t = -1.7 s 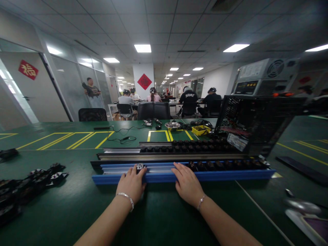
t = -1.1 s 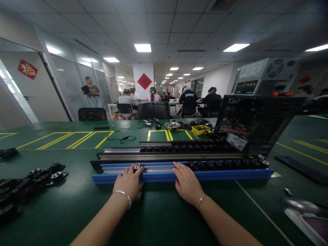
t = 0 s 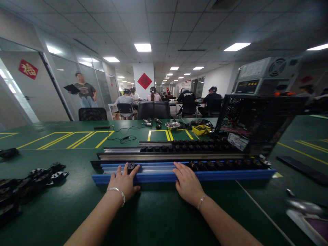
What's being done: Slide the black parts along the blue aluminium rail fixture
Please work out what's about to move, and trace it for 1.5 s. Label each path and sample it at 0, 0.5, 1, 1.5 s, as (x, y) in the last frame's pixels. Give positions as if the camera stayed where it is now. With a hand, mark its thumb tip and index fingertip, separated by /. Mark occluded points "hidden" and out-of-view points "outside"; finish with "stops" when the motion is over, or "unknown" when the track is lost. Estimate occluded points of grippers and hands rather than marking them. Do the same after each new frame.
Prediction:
black slider block with silver face: (132, 167) (126, 167) (121, 167) (116, 168)

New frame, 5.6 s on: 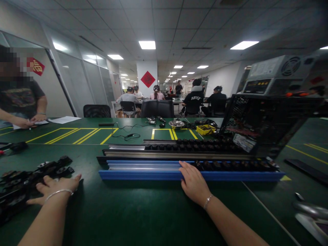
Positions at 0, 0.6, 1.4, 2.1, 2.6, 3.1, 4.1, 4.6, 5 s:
black slider block with silver face: (199, 165) (196, 165) (192, 165) (191, 165) (192, 165) (190, 166) (187, 166) stops
left hand: (79, 173)/(63, 179) (132, 160)/(130, 151) (145, 169)/(146, 161) stops
right hand: (184, 179)/(178, 171) (188, 171)/(185, 164) (191, 168)/(191, 161) (191, 168)/(189, 161) (192, 169)/(193, 160) (191, 169)/(190, 162) (189, 170)/(186, 163) (189, 172)/(185, 167) (189, 172)/(184, 167)

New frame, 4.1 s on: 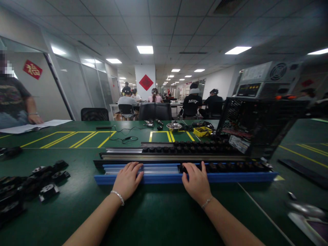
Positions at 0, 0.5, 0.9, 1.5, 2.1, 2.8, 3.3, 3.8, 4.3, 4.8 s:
black slider block with silver face: (183, 168) (181, 168) (180, 168) (180, 168) (178, 168) (176, 168) (174, 168) (174, 168) (171, 168) (169, 168)
left hand: (142, 172)/(142, 165) (142, 172)/(142, 165) (142, 172)/(142, 165) (142, 172)/(142, 165) (143, 174)/(146, 167) (144, 183)/(151, 169) (144, 185)/(152, 169) stops
right hand: (185, 172)/(182, 165) (185, 174)/(182, 169) (186, 174)/(181, 169) (186, 175)/(180, 169) (185, 176)/(179, 168) (184, 178)/(176, 169) (183, 179)/(175, 169) (183, 179)/(174, 169) (181, 183)/(173, 171) (180, 185)/(171, 175)

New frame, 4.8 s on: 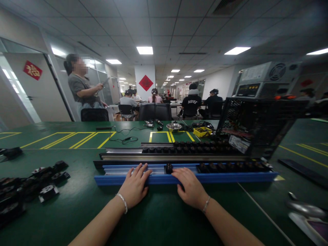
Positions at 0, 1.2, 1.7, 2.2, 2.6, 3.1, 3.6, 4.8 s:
black slider block with silver face: (169, 169) (166, 169) (163, 169) (163, 168) (161, 168) (161, 168) (156, 168) (154, 168)
left hand: (143, 187)/(152, 171) (144, 189)/(155, 173) (150, 191)/(164, 174) (164, 192)/(168, 168) (161, 188)/(167, 169) (162, 185)/(167, 170) (158, 184)/(162, 170) (155, 183)/(159, 169)
right hand: (180, 186)/(171, 175) (180, 191)/(168, 176) (180, 191)/(167, 175) (179, 187)/(170, 170) stops

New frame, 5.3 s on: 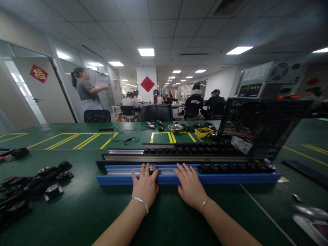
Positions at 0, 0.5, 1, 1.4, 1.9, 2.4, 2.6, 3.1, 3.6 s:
black slider block with silver face: (152, 169) (151, 169) (148, 169) (145, 168) (142, 168) (139, 168) (138, 168) (136, 168) (132, 169)
left hand: (155, 184)/(158, 170) (154, 184)/(157, 168) (152, 184)/(154, 168) (151, 183)/(151, 167) (150, 183)/(148, 167) (147, 181)/(145, 167) (146, 181)/(144, 167) (144, 179)/(141, 167) (140, 178)/(138, 166)

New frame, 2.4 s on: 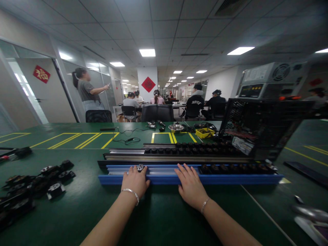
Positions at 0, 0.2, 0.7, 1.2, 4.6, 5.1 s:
black slider block with silver face: (140, 168) (139, 168) (137, 168) (133, 169) (109, 167) (108, 167)
left hand: (148, 181)/(146, 166) (147, 180)/(145, 166) (144, 178)/(142, 167) (141, 178)/(139, 166) (119, 171)/(115, 167) (117, 170)/(114, 167)

